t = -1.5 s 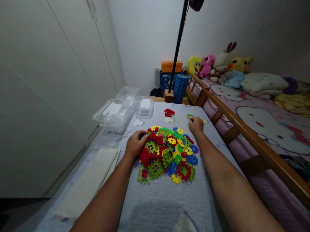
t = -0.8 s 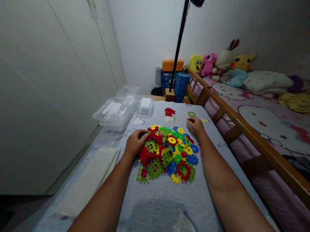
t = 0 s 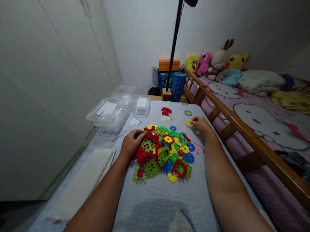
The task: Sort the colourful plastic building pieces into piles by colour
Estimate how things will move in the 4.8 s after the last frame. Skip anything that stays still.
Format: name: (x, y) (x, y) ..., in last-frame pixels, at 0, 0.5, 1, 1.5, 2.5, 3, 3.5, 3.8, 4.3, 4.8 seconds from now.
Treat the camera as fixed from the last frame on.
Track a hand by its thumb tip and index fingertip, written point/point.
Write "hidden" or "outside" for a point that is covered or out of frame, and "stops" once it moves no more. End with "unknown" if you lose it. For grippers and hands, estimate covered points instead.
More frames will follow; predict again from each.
yellow snowflake disc: (189, 123) (194, 125) stops
blue snowflake disc: (173, 128) (173, 128) (173, 128) (173, 128) (184, 121) (197, 124) (201, 143) stops
right hand: (190, 122)/(191, 122) (195, 125)/(196, 125) (186, 122)/(185, 122) (175, 130)/(172, 127) (186, 121)/(185, 120) (198, 122)/(198, 123) (202, 139)/(201, 138) (202, 141)/(200, 140) (191, 138)/(186, 135) (187, 140)/(182, 134)

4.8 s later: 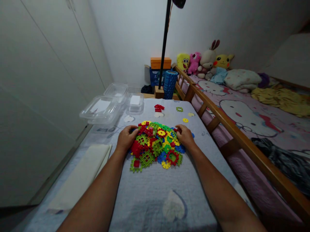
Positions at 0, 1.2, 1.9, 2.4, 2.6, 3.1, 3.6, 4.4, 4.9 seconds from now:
small red bar piece: (177, 130) (163, 114) (165, 111) stops
lime green triangle piece: hidden hidden hidden hidden hidden (176, 136) (178, 123) (185, 110) (184, 110)
right hand: (178, 133)/(174, 128) (165, 114)/(163, 112) (164, 119)/(161, 116) (149, 131)/(148, 126) (157, 127)/(154, 123) (174, 137)/(173, 132) (179, 121)/(181, 120) (187, 110)/(187, 109) (187, 113)/(186, 112)

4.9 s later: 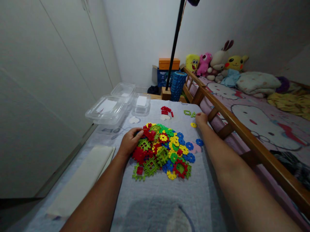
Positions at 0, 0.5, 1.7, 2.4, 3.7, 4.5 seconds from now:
blue snowflake disc: (189, 146) (189, 146) (201, 138) (204, 142) (206, 144) (206, 144)
blue snowflake disc: (190, 158) (190, 158) (190, 158) (190, 158) (181, 152) (205, 138)
right hand: (196, 117)/(194, 116) (192, 119)/(190, 115) (204, 137)/(201, 134) (202, 140)/(200, 138) (179, 156)/(178, 152) (206, 137)/(206, 135)

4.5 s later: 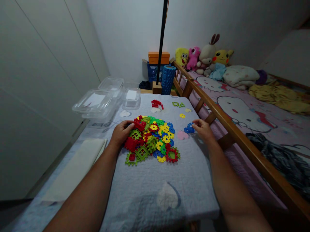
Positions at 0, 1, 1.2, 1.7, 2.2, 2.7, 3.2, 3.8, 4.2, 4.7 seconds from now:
blue snowflake disc: (191, 125) (195, 131) (195, 131) (195, 131) (195, 131) (195, 131) hidden hidden hidden hidden
blue snowflake disc: hidden hidden hidden (171, 129) (171, 129) (175, 129) (194, 132) stops
red square piece with round hole: (172, 155) (169, 155) (165, 148) (163, 153) (161, 157) stops
heap of colourful building pieces: (152, 139) (151, 139) (149, 138) (144, 139) (147, 140) stops
right hand: (191, 125)/(192, 123) (167, 144)/(170, 132) (161, 143)/(165, 131) (146, 141)/(151, 128) (174, 128)/(172, 123) (178, 127)/(176, 127) (194, 130)/(194, 130) (173, 128)/(171, 120) (170, 130)/(169, 122) (176, 128)/(173, 126)

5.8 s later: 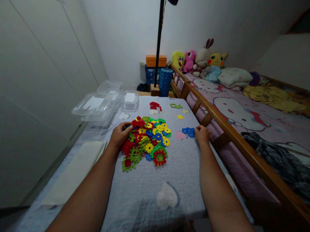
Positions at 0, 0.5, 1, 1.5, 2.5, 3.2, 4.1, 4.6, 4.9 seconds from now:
yellow snowflake disc: (168, 130) (168, 130) (169, 130) (175, 123) (184, 117) stops
green snowflake disc: hidden hidden hidden hidden (162, 121) (162, 121) (171, 120) (175, 112) (179, 112)
right hand: (197, 130)/(195, 129) (172, 128)/(170, 125) (169, 132)/(169, 129) (178, 123)/(177, 123) (186, 118)/(182, 118) (163, 124)/(161, 121) (172, 119)/(170, 118) (176, 112)/(177, 111) (180, 111)/(181, 110)

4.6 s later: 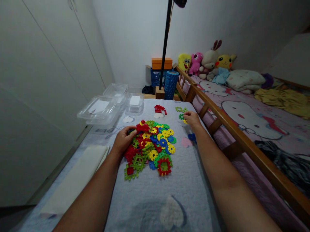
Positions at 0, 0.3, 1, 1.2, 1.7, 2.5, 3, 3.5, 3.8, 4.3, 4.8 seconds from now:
green snowflake disc: (182, 117) (186, 117) (205, 160) (205, 165) stops
red square piece with round hole: (164, 167) (164, 167) (164, 167) (164, 167) (165, 167) (174, 147) (182, 118) (167, 111) (166, 109) (163, 110) (163, 110)
right hand: (183, 116)/(183, 115) (187, 116)/(188, 115) (205, 158)/(201, 158) (206, 162)/(202, 161) (169, 171)/(166, 157) (170, 153)/(172, 148) (181, 118)/(183, 114) (165, 110)/(168, 106) (163, 112)/(165, 106) (168, 116)/(169, 111) (166, 135)/(165, 131)

